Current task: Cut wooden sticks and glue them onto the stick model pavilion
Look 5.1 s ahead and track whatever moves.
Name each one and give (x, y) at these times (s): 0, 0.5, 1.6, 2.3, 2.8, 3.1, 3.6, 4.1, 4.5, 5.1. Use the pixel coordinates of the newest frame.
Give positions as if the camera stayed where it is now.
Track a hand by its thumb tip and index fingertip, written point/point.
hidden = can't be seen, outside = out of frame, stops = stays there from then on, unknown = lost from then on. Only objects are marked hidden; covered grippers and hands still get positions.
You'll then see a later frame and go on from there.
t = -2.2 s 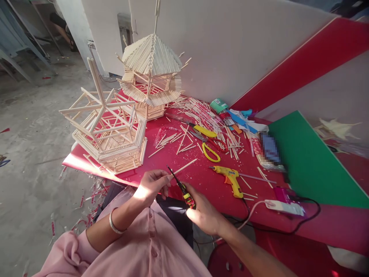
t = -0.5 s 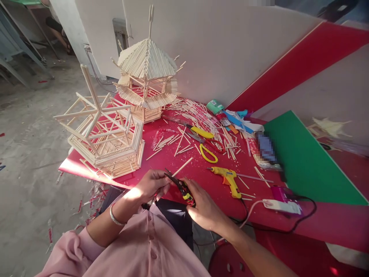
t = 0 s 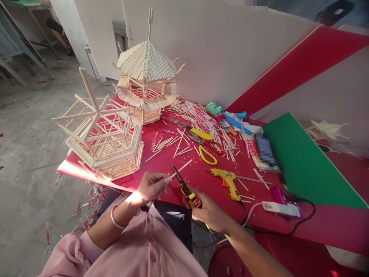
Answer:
thin wooden stick: (180, 169) (174, 171) (164, 162) (164, 167) (164, 167) (166, 166) (162, 174) (162, 174) (162, 173) (163, 171)
short wooden stick piece: hidden (159, 169) (156, 168) hidden hidden hidden hidden hidden hidden (169, 175)
left hand: (174, 178)/(170, 188) (164, 167)/(163, 174) (161, 165)/(159, 170) (163, 166)/(161, 172) (164, 167)/(161, 173) (167, 171)/(163, 176) (160, 173)/(164, 173) (158, 174)/(161, 160) stops
right hand: (195, 213)/(180, 195) (193, 209)/(182, 200) (170, 162)/(170, 160) (167, 160)/(167, 162) (165, 159)/(165, 161) (165, 161)/(164, 160) (162, 173)/(159, 174) (161, 175)/(159, 172) (165, 175)/(159, 169) (193, 207)/(203, 188)

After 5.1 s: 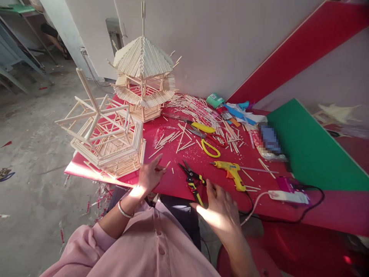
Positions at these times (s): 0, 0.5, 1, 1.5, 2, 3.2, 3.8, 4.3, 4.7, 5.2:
black and yellow cutting snips: (194, 181) (181, 192) (156, 187) (164, 187) (190, 193) (203, 197) (210, 193) (206, 192) (198, 191) (192, 190)
thin wooden stick: (167, 166) (169, 166) (170, 166) (170, 166) (185, 162) (187, 165) (185, 162) stops
left hand: (164, 170)/(164, 156) (164, 170)/(164, 156) (162, 171)/(163, 156) (161, 170)/(161, 152) (178, 165)/(173, 167) (180, 174)/(174, 176) (179, 167)/(175, 175) (178, 168)/(175, 175) (177, 168)/(172, 178) (174, 171)/(172, 176)
right hand: (198, 201)/(208, 182) (203, 208)/(204, 187) (185, 204)/(186, 182) (184, 202)/(186, 181) (189, 206)/(181, 180) (192, 207)/(184, 182) (202, 216)/(188, 198) (199, 213)/(185, 181) (192, 208)/(185, 180) (192, 206)/(186, 178)

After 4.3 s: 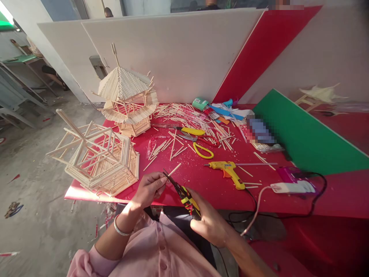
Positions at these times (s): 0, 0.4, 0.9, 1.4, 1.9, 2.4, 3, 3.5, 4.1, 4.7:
black and yellow cutting snips: (186, 198) (183, 197) (182, 198) (181, 196) (184, 196) (184, 194) (189, 191) (193, 185) stops
thin wooden stick: (174, 171) (173, 172) (172, 172) (171, 170) (171, 170) (171, 170) (164, 169) (169, 176) (165, 182) (165, 172)
left hand: (167, 178)/(167, 185) (166, 178)/(164, 188) (164, 180)/(164, 186) (163, 179)/(164, 184) (165, 176)/(165, 185) (160, 173)/(160, 180) (165, 175)/(165, 182) (168, 180)/(169, 180) (164, 182)/(165, 184) (156, 181)/(158, 170)
right hand: (195, 221)/(177, 189) (189, 216)/(178, 188) (190, 214)/(180, 186) (190, 216)/(176, 187) (193, 222)/(177, 200) (195, 213)/(177, 194) (196, 207)/(188, 182) (174, 180)/(174, 167) (164, 180)/(161, 179) (163, 171)/(165, 176)

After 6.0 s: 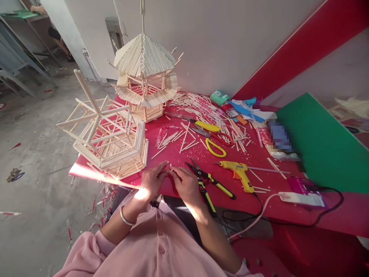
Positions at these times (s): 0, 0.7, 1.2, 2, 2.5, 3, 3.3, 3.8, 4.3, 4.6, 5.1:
black and yellow cutting snips: (205, 182) (205, 182) (203, 183) (179, 191) (183, 186) (190, 188) (193, 188) (193, 187) (193, 190) (195, 195) (205, 192)
thin wooden stick: (167, 172) (166, 171) (169, 172) (172, 171) (177, 166) (179, 167) (185, 167) (181, 167) (178, 166) (180, 169) (181, 172)
left hand: (164, 171)/(167, 162) (163, 173)/(166, 158) (166, 174)/(166, 156) (163, 174)/(166, 158) (166, 172)/(163, 156) (179, 170)/(178, 174) (183, 170)/(178, 180) (180, 172)/(178, 177) (176, 170)/(174, 175) (175, 175)/(175, 181) (167, 163)/(169, 163)
right hand: (171, 171)/(167, 168) (170, 171)/(166, 169) (209, 201)/(213, 177) (189, 212)/(189, 181) (191, 206)/(191, 176) (196, 206)/(190, 175) (194, 199)/(191, 176) (196, 202)/(188, 174) (195, 205)/(184, 178) (202, 222)/(187, 208) (216, 206)/(210, 182)

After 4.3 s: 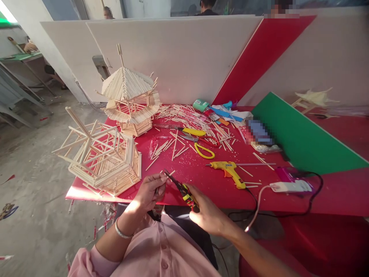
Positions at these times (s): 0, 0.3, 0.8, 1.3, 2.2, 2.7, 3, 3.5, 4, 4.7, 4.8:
black and yellow cutting snips: (186, 195) (188, 200) (201, 196) (198, 184) (201, 186) stops
thin wooden stick: (171, 174) (173, 176) (176, 180) (178, 183) stops
short wooden stick piece: (171, 179) (171, 179) (171, 179) (171, 179) (152, 172) hidden hidden hidden hidden hidden hidden
short wooden stick piece: (165, 175) (165, 175) (165, 175) (165, 175) (151, 171) hidden hidden hidden hidden hidden hidden
left hand: (167, 177)/(166, 183) (166, 182)/(168, 189) (160, 172)/(163, 172) (157, 168)/(154, 169) (143, 170)/(148, 164) (155, 175)/(157, 165) (162, 181)/(164, 172) (160, 182)/(162, 174) (160, 182)/(161, 173) (167, 182)/(165, 172) (166, 182)/(165, 173)
right hand: (191, 210)/(178, 185) (198, 226)/(184, 214) (214, 208)/(205, 185) (199, 193)/(206, 176) (160, 173)/(157, 173) (160, 172)/(156, 175) (162, 163)/(159, 161) (159, 164)/(160, 165) (161, 163)/(163, 166) (173, 147)/(176, 147) (172, 148)/(175, 144)

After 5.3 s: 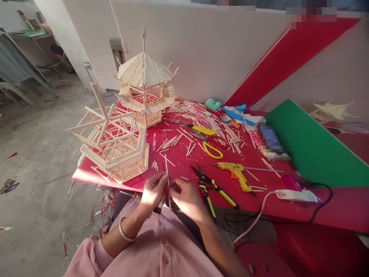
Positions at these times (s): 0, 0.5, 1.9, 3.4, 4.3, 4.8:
long thin wooden stick: (168, 178) (153, 171) (165, 170) (168, 176) stops
left hand: (169, 175)/(172, 178) (154, 174)/(155, 172) (167, 170)/(169, 170) (169, 175)/(171, 174) (170, 175)/(171, 175) (169, 176)/(171, 181)
right hand: (169, 186)/(167, 189) (159, 168)/(160, 168) (170, 165)/(169, 165) (169, 173)/(166, 170) stops

